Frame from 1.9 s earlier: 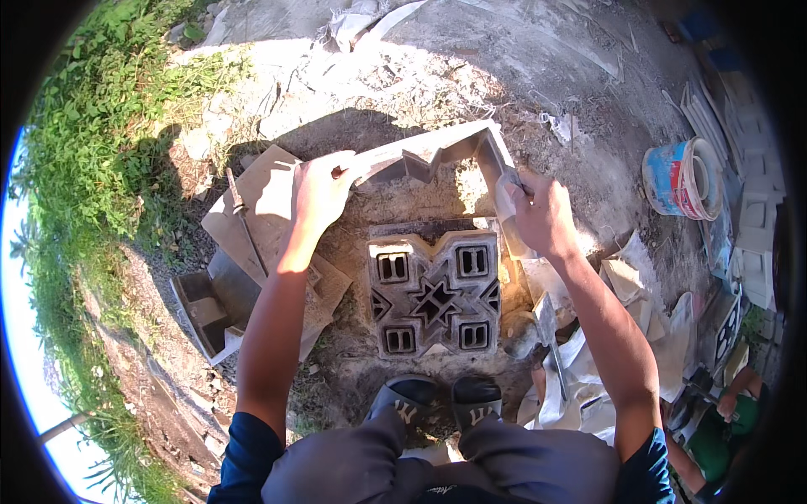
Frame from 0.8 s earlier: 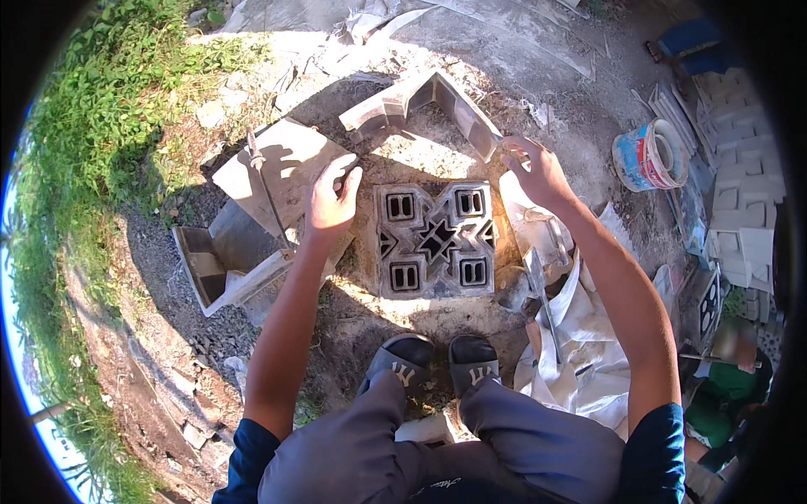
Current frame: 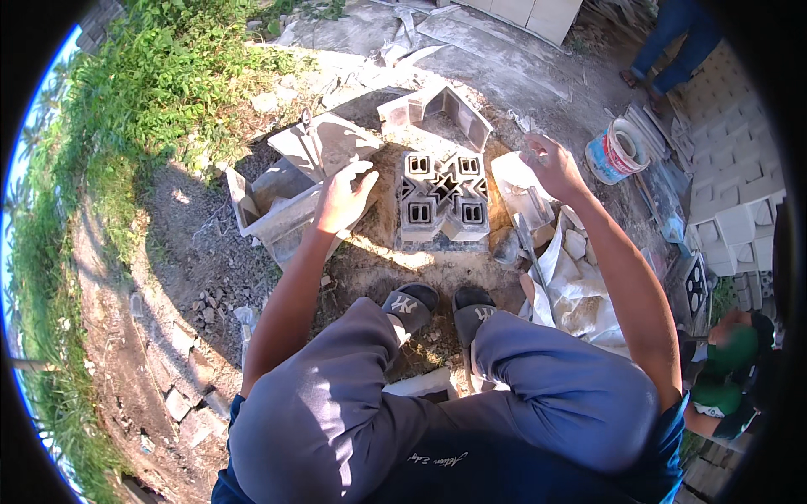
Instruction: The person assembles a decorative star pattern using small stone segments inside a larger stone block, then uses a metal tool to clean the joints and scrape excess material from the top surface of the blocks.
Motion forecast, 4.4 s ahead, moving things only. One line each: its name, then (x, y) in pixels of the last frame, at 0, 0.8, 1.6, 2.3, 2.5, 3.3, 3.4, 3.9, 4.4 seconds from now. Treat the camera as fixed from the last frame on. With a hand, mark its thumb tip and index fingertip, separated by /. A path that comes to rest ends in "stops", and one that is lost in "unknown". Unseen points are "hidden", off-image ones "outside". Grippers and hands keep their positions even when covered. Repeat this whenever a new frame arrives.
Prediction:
left hand: (375, 175)/(369, 165) (389, 189)/(383, 176) (410, 191)/(402, 158) (421, 188)/(413, 151) (421, 193)/(415, 156) (416, 189)/(417, 158) stops
right hand: (522, 158)/(529, 137) (497, 178)/(501, 163) (475, 179)/(480, 157) (463, 187)/(461, 157) stops

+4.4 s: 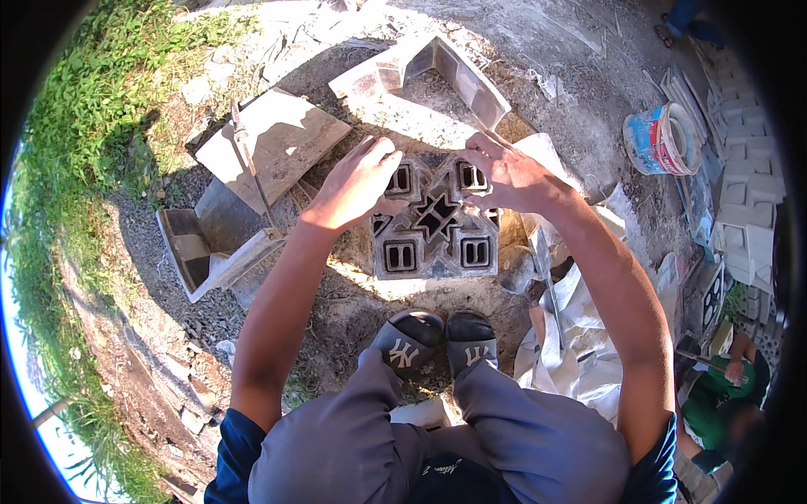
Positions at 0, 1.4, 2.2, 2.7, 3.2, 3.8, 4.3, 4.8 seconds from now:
left hand: (394, 198)/(396, 155) (378, 180)/(367, 157) (360, 190)/(358, 176) (367, 195)/(359, 179) (376, 198)/(363, 206) (381, 198)/(359, 213) (388, 197)/(372, 167) (388, 209)/(385, 190)
right hand: (471, 199)/(465, 151) (497, 170)/(499, 162) (493, 180)/(495, 164) (494, 193)/(495, 165) (493, 192)/(507, 194) (487, 194)/(509, 201) (489, 192)/(481, 161) (486, 206)/(493, 192)

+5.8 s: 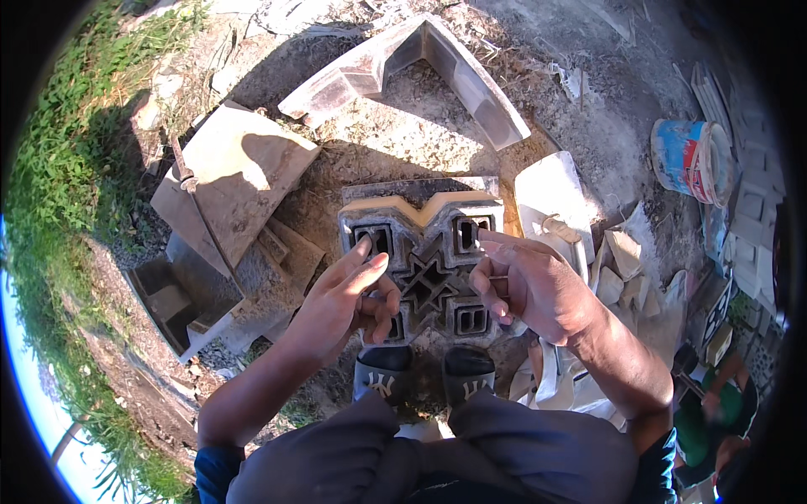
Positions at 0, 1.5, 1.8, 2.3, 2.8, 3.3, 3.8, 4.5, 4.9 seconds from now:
triangular mold insert: (493, 277) (493, 277) (493, 277) (493, 277) (493, 277) (493, 277) (478, 261) (481, 265) (489, 262)
left hand: (375, 251)/(387, 249) (350, 231)/(349, 294) (352, 232)/(349, 295) (352, 232)/(347, 293) (305, 227)/(365, 229) (346, 252)/(374, 239) (363, 259)/(361, 229) (364, 259)/(364, 234) (367, 259)/(366, 235)
right hand: (493, 243)/(481, 259) (498, 249)/(482, 255) (498, 250)/(479, 255) (500, 249)/(474, 250) (545, 222)/(504, 202) (523, 243)/(487, 242) (487, 286)/(500, 282) (492, 284)/(502, 288) (504, 284)/(512, 292)

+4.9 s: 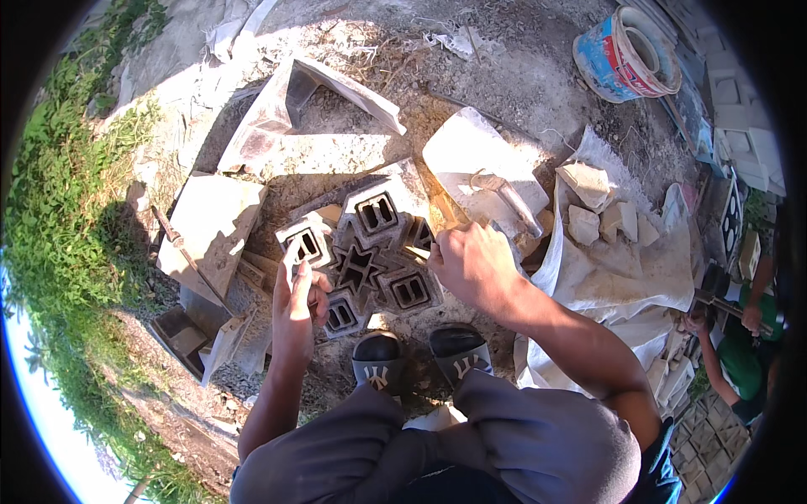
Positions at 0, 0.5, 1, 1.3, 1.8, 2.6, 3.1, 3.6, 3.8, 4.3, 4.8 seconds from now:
triangular mold insert: (420, 236) (432, 231) (461, 210) (472, 199) (469, 200) (460, 208) (456, 216) stops
left hand: (300, 261)/(305, 244) (299, 264)/(303, 246) (294, 268)/(293, 244) (286, 268)/(290, 252) (276, 276)/(266, 250) (265, 304)/(255, 281) (279, 306)/(277, 298) (295, 278)/(299, 277) (297, 273)/(302, 277) (326, 278)/(325, 279) (331, 277)/(328, 272)
right hand: (439, 252)/(455, 258) (452, 249)/(465, 258) (477, 224)/(488, 229) (494, 203)/(499, 204) (500, 197)/(502, 197) (495, 201)/(516, 190) (508, 202)/(514, 192) (511, 210)/(519, 204) (506, 212)/(514, 209) stops

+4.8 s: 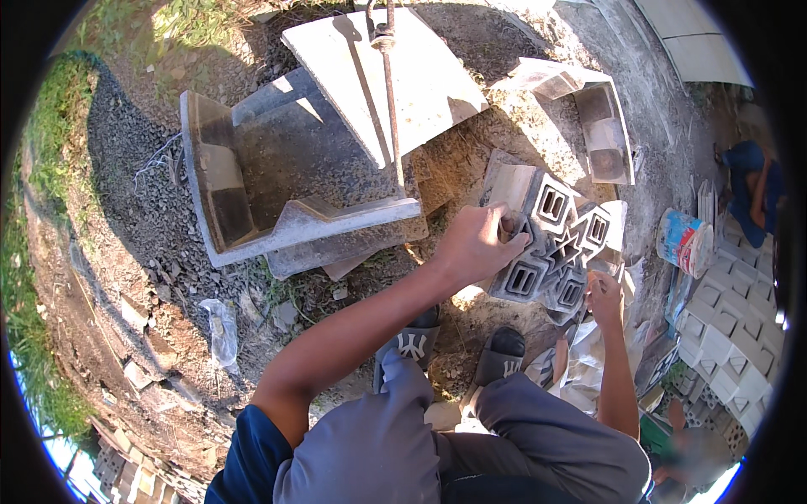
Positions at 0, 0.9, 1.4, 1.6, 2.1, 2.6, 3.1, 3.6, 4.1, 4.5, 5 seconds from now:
triangular mold insert: (518, 233) (513, 230) (487, 220) (483, 217) (470, 218) (463, 222) (467, 212) (470, 211) (463, 220) (499, 214) (633, 256)
left hand: (526, 241)/(505, 230) (515, 236)/(499, 231) (479, 223)/(471, 227) (472, 216)/(459, 216) (465, 226)/(442, 217) (466, 226)/(447, 212) (464, 224)/(448, 208) (458, 212)/(439, 210) (446, 212)/(431, 206) (446, 205)/(442, 185) (587, 236)/(590, 208)
right hand: (591, 275)/(588, 276) (590, 277)/(589, 278) (589, 276)/(588, 276) (589, 275)/(586, 276) (588, 274)/(586, 274) (587, 269)/(586, 266) (580, 275)/(583, 273) (579, 273)/(579, 269) (579, 271)/(580, 268) (604, 257)/(599, 252) (623, 277)/(602, 238)

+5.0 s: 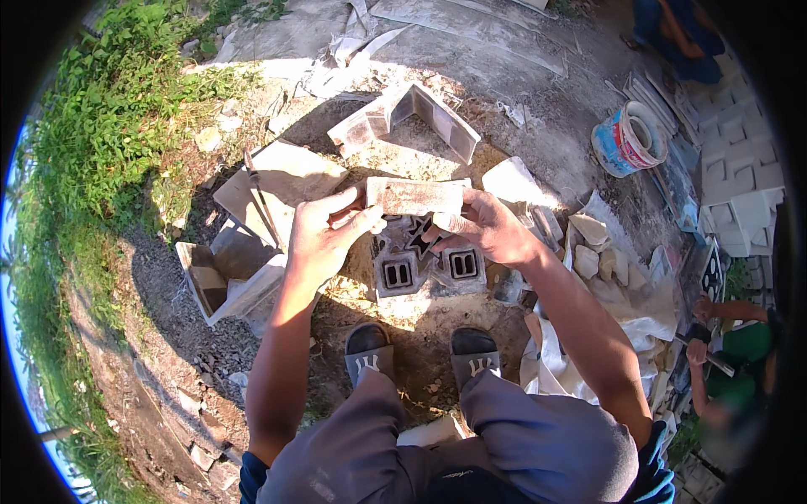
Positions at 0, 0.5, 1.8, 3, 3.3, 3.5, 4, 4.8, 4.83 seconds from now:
triangular mold insert: (417, 197) (531, 163) (495, 188) (484, 184) (490, 182) (496, 183) (497, 184) stops
left hand: (374, 213)/(377, 193) (387, 195)/(394, 181) (331, 233)/(341, 229) (339, 221)/(342, 215) (351, 234)/(350, 226) (365, 236)/(364, 224) (373, 230)/(378, 216) (369, 227)/(371, 216) (369, 229)/(371, 218)
right hand: (447, 218)/(426, 203) (550, 186)/(542, 176) (506, 207)/(507, 185) (498, 193)/(485, 174) (496, 196)/(490, 181) (496, 195)/(492, 181) (502, 202)/(496, 178) (507, 204)/(511, 189) (508, 202)/(512, 187)

